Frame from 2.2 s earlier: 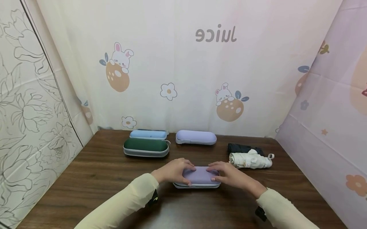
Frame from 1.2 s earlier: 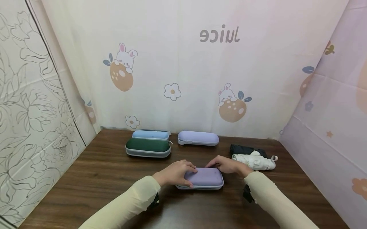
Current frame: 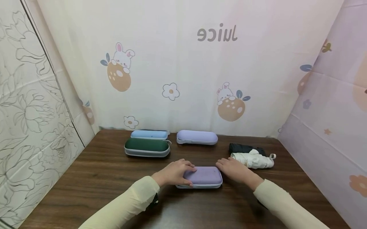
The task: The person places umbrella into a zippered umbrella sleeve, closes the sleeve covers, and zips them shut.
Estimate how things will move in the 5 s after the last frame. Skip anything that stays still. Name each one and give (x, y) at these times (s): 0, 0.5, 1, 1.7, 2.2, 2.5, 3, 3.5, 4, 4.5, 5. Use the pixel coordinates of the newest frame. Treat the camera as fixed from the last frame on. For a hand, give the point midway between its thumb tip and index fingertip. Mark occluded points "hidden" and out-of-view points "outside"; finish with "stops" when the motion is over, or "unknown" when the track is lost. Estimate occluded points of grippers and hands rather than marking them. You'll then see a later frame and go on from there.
right hand: (225, 168) (227, 174) (231, 178) (229, 181) (224, 168) (220, 165) (220, 167) (221, 174) (218, 178) stops

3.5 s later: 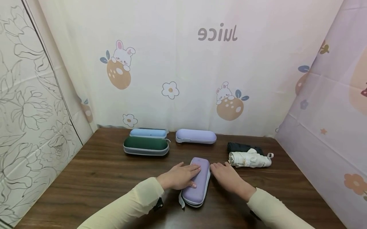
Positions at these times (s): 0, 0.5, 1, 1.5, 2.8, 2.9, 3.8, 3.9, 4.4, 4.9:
right hand: (220, 173) (217, 176) (215, 178) (215, 177) (228, 175) (229, 176) (230, 180) (230, 181) (228, 188) (221, 192)

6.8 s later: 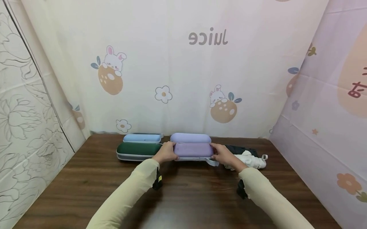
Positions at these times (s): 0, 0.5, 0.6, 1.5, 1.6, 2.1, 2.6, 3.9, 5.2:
dark green zippered umbrella case: (140, 151) (140, 151) (140, 151) (140, 151) (140, 151) (141, 152) (140, 152) (142, 159) (183, 174)
left hand: (184, 154) (184, 153) (183, 152) (163, 146) (156, 146) (141, 151) (141, 150) (143, 156) (185, 167)
right hand: (216, 151) (215, 152) (215, 153) (223, 148) (228, 147) (245, 157) (245, 163) stops

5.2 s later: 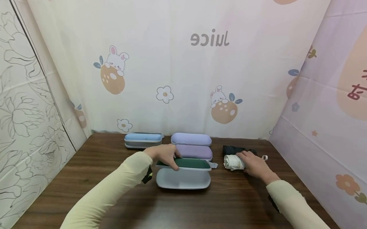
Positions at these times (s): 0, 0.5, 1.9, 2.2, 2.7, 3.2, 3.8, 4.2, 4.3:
dark green zippered umbrella case: (183, 173) (187, 174) (187, 174) (187, 174) (190, 174) (191, 174) (196, 175) stops
white folded umbrella: (245, 163) (245, 162) (238, 174) (234, 177) (224, 177) (215, 177) (200, 179) (197, 180) (197, 181)
left hand: (186, 166) (189, 167) (190, 166) (190, 165) (193, 165) (195, 164) (199, 164) stops
right hand: (246, 163) (246, 163) (238, 176) (233, 178) (224, 176) (214, 177) (199, 175) (197, 178) (198, 179)

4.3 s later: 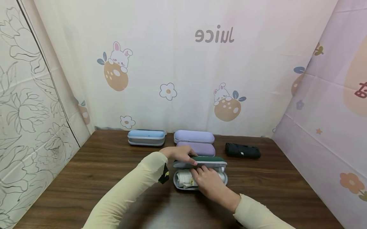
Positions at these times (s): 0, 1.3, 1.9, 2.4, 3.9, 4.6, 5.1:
left hand: (204, 161) (205, 166) (205, 174) (201, 179) (201, 167) (187, 168) (186, 168)
right hand: (201, 176) (224, 163) (222, 170) (222, 173) (210, 179) stops

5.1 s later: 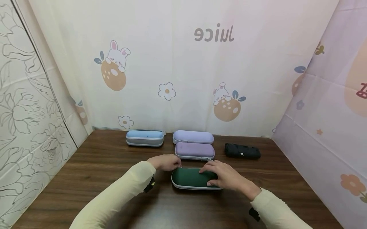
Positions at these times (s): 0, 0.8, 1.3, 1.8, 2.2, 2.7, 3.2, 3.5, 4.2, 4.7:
dark green zippered umbrella case: (198, 178) (197, 178) (197, 180) (197, 181) (196, 182) (197, 186) (195, 188) (195, 189) (188, 190) (186, 188)
left hand: (185, 169) (173, 177) (173, 179) (175, 180) (177, 183) (187, 188) (183, 190) (184, 187) (179, 185) (175, 183)
right hand: (208, 180) (206, 178) (205, 181) (204, 182) (203, 181) (199, 182) (197, 181) (197, 183) stops

